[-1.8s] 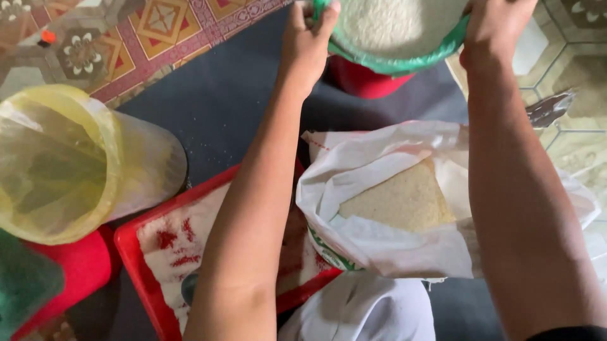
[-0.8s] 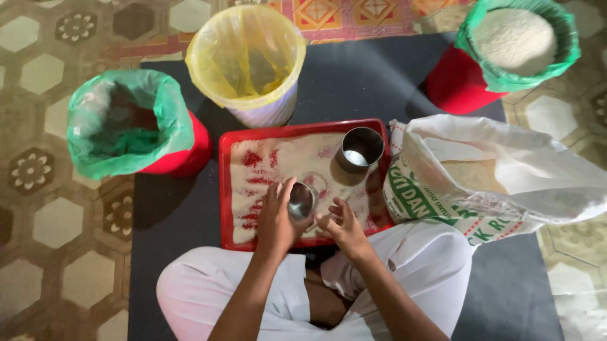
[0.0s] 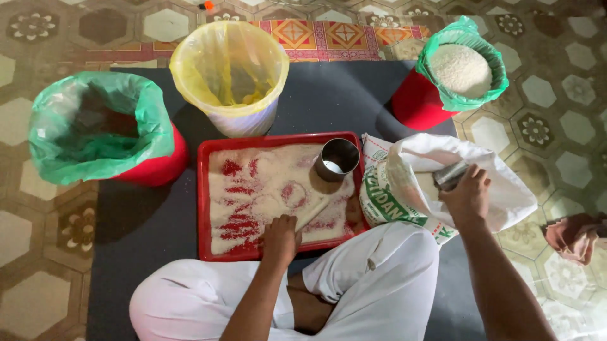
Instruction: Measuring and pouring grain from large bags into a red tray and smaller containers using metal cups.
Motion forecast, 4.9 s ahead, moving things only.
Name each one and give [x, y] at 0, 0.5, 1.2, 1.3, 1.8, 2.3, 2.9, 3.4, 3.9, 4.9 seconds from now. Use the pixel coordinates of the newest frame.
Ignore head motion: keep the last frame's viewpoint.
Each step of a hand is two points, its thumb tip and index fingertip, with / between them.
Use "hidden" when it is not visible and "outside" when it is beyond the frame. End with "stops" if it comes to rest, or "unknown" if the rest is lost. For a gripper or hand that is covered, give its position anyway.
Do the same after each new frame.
steel measuring cup: [451, 175] [442, 190] [456, 169] [464, 167] [412, 163] [321, 175] [302, 177] [469, 150] [445, 187] [457, 175]
short cream-colored leveling tube: [312, 214] [315, 212] [308, 210] [306, 208] [248, 216] [235, 206] [238, 205] [230, 193] [243, 194] [237, 194]
left hand: [299, 232]/[296, 221] [301, 226]/[296, 215] [294, 229]/[291, 218] [294, 227]/[288, 217] [248, 223]/[241, 211] [243, 211]/[241, 207] [246, 208]/[243, 200] [236, 203]/[230, 187] [251, 199]/[245, 186] [245, 199]/[237, 185]
right hand: [441, 191]/[472, 171] [430, 189]/[439, 188] [477, 176]/[454, 177] [486, 175]/[463, 172] [431, 173]/[417, 164] [310, 190]/[347, 169] [302, 198]/[314, 174] [444, 162]/[494, 160] [430, 198]/[459, 185] [474, 181]/[458, 182]

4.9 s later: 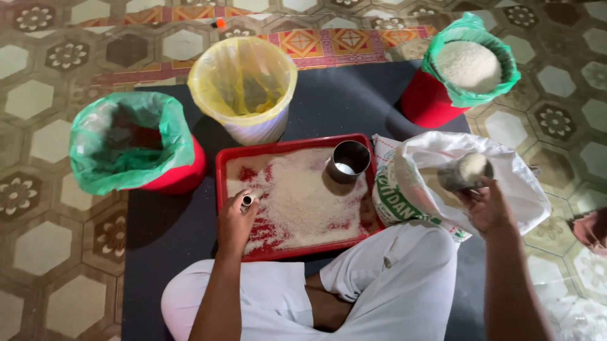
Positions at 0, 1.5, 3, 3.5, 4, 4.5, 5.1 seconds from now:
steel measuring cup: [466, 172] [335, 170] [433, 177] [444, 170] [478, 150] [379, 156] [344, 164]
short cream-colored leveling tube: [249, 199] [250, 197] [262, 198] [254, 199] [256, 200] [260, 202] [260, 204]
left hand: [256, 204]/[249, 191] [257, 201]/[250, 191] [263, 205]/[259, 195] [259, 204]/[253, 196] [262, 207]/[255, 190] [260, 206]/[260, 185] [261, 205]/[262, 187]
right hand: [484, 178]/[467, 180] [325, 194]/[353, 164] [420, 183]/[438, 178] [463, 173]/[448, 181] [501, 160]/[483, 153] [397, 163]/[398, 162] [331, 186]/[366, 160]

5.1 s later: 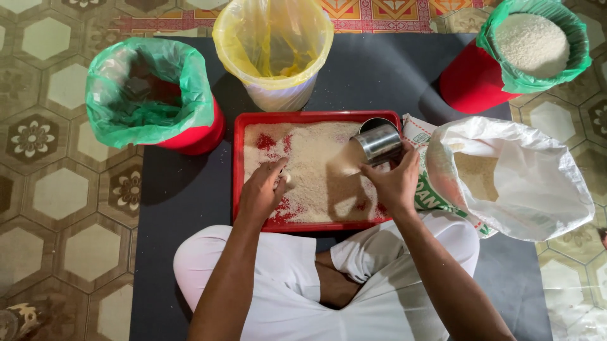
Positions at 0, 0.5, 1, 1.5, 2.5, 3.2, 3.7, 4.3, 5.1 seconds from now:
steel measuring cup: [377, 145] [353, 152] [392, 139] [504, 170] [457, 164] [522, 160] [482, 137] [413, 152] [400, 149]
short cream-colored leveling tube: [283, 177] [283, 174] [285, 172] [283, 174] [281, 167] [256, 170] [270, 172] [297, 174] [294, 175]
left hand: [283, 178]/[286, 160] [288, 177]/[285, 166] [291, 178]/[285, 166] [291, 179]/[285, 164] [291, 172]/[285, 160] [258, 156]/[258, 143] unknown
right hand: [359, 167]/[401, 143] [344, 176]/[373, 147] [375, 161]/[420, 141] [481, 179]/[525, 172] [473, 164]/[468, 177] [548, 163]/[520, 172] [506, 148]/[485, 148] [407, 161]/[439, 151] [385, 173]/[430, 145]

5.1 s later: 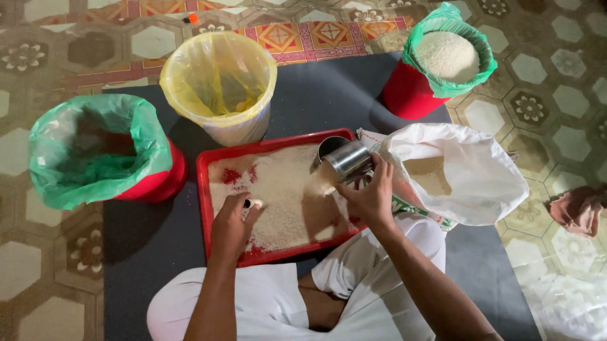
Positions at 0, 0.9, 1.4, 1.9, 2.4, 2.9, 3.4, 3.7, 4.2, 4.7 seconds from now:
steel measuring cup: [346, 162] [387, 152] [437, 168] [406, 170] [417, 169] [443, 144] [349, 142] [319, 139] [301, 153] [425, 163]
short cream-colored leveling tube: [252, 204] [252, 203] [248, 205] [242, 202] [241, 203] [244, 203] [242, 201] [240, 200] [239, 199] [233, 200]
left hand: [260, 206]/[251, 197] [258, 208]/[251, 196] [259, 211]/[251, 197] [254, 206]/[247, 196] [251, 206]/[244, 196] [251, 208]/[240, 196] [247, 204]/[237, 195] [246, 202]/[235, 194] [244, 201]/[234, 194] [240, 203]/[231, 193]
right hand: [337, 187]/[371, 155] [366, 177]/[421, 151] [419, 176]/[454, 166] [386, 184]/[398, 166] [429, 162]/[427, 172] [460, 150]/[445, 147] [342, 157]/[375, 129] [312, 169]/[339, 129] [304, 178]/[320, 145] [420, 180]/[441, 151]

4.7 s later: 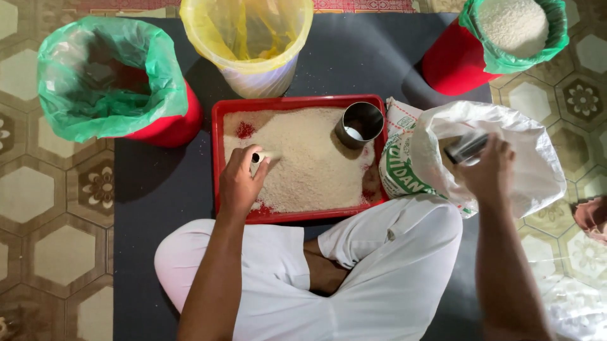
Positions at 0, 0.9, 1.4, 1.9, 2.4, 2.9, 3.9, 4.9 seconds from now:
steel measuring cup: [468, 148] [445, 168] [467, 157] [492, 131] [357, 147] [319, 151] [494, 140] [448, 174]
right hand: [458, 166]/[490, 137] [442, 169]/[446, 174] [487, 162]/[464, 166] [518, 142]/[494, 128] [346, 164]/[378, 138] [319, 176]/[332, 140] [484, 153]/[511, 150] [441, 161]/[434, 165]

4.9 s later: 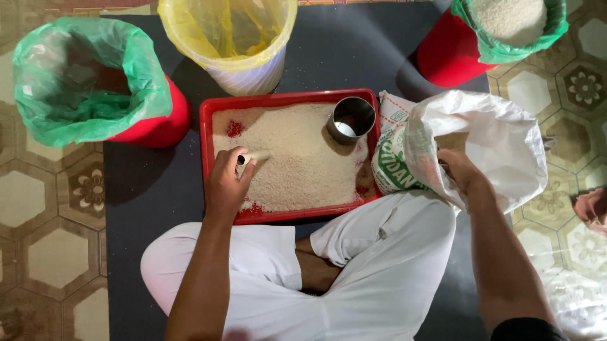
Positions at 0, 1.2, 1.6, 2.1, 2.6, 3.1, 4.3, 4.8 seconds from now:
steel measuring cup: [443, 168] [423, 132] [346, 141] [329, 132] [308, 137] [485, 130] [450, 155] [497, 132]
left hand: [255, 161]/[245, 150] [253, 164]/[244, 152] [255, 162]/[243, 152] [254, 161]/[242, 152] [257, 163]/[240, 157] stops
right hand: [435, 155]/[429, 159] [449, 137]/[436, 130] [337, 155]/[365, 133] [317, 162]/[349, 124] [305, 160]/[320, 131] [463, 142]/[514, 137] [459, 153]/[453, 166] [520, 142]/[497, 132]

